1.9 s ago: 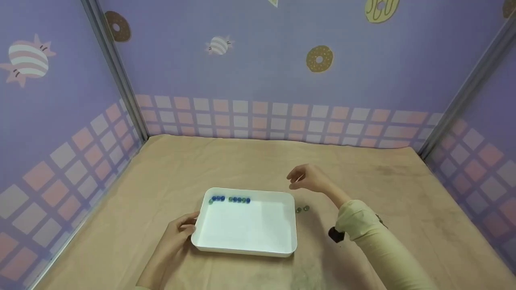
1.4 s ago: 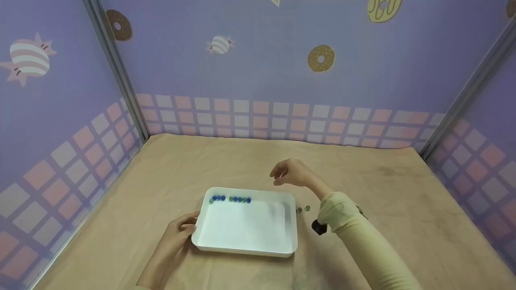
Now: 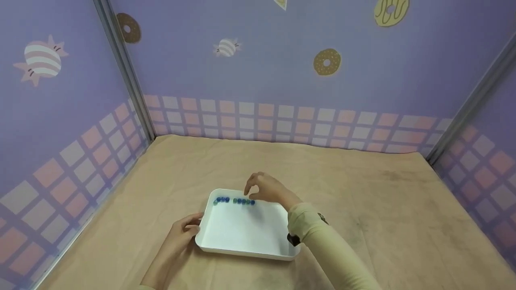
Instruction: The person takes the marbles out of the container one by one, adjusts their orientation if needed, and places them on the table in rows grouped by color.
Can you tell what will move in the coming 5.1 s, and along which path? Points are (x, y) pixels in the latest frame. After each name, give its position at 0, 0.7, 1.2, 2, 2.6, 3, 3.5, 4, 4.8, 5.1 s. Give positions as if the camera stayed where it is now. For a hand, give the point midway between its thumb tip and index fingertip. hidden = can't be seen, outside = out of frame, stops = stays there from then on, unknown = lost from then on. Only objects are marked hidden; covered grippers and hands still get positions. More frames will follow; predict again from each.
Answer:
green glass marble: (248, 202) (248, 201) (248, 202) (246, 191) (270, 179) (290, 183) (309, 189) (316, 198) (319, 210) (319, 211)
right hand: (244, 193) (246, 198) (246, 198) (242, 187) (266, 177) (286, 179) (306, 185) (313, 193) (315, 204) (315, 206)

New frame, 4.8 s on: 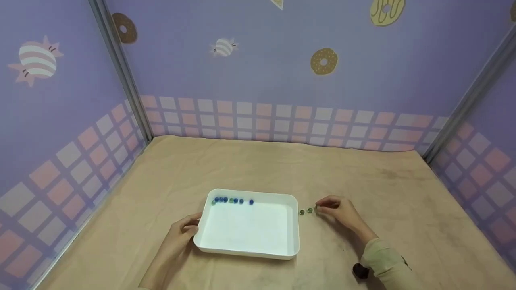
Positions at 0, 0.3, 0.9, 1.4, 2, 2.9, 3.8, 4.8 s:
right hand: (314, 203) (314, 205) (313, 206) (313, 206) (313, 206) (313, 207) (316, 204) (322, 198)

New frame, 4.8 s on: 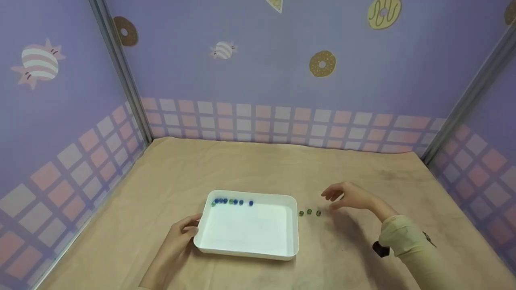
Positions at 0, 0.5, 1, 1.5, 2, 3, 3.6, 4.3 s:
right hand: (321, 199) (315, 191) (301, 184) (282, 178) (263, 172) (226, 181) (227, 197) (229, 198)

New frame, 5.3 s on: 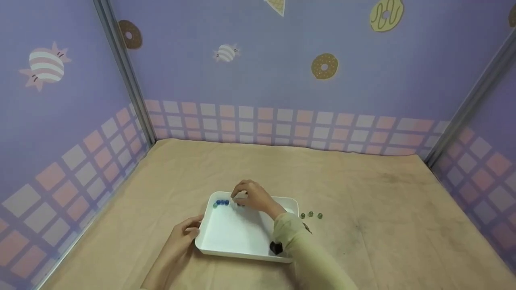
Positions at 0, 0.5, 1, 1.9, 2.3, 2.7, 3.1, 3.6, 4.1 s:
green glass marble: (234, 199) (248, 189) (270, 185) (314, 199) (325, 209) (326, 215) stops
right hand: (230, 196) (244, 185) (266, 181) (310, 194) (321, 204) (323, 211) stops

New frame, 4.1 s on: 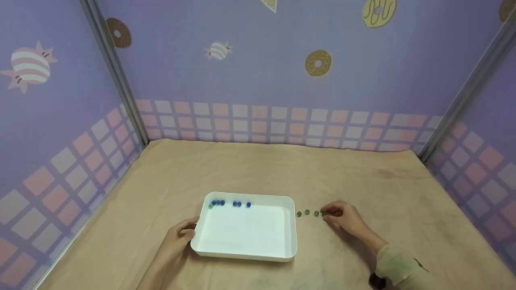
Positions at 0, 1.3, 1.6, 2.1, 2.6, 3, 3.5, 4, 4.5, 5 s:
right hand: (319, 210) (319, 208) (319, 208) (320, 209) (320, 209) (320, 209) (321, 210) (318, 199) (308, 183) (293, 178)

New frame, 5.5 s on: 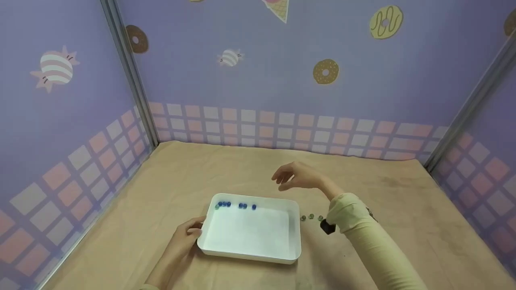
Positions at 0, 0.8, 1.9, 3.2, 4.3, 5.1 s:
green glass marble: (217, 207) (217, 207) (217, 207) (220, 207) (225, 191) (272, 180)
right hand: (273, 181) (243, 181) (216, 201) (218, 205) (222, 188) (269, 177)

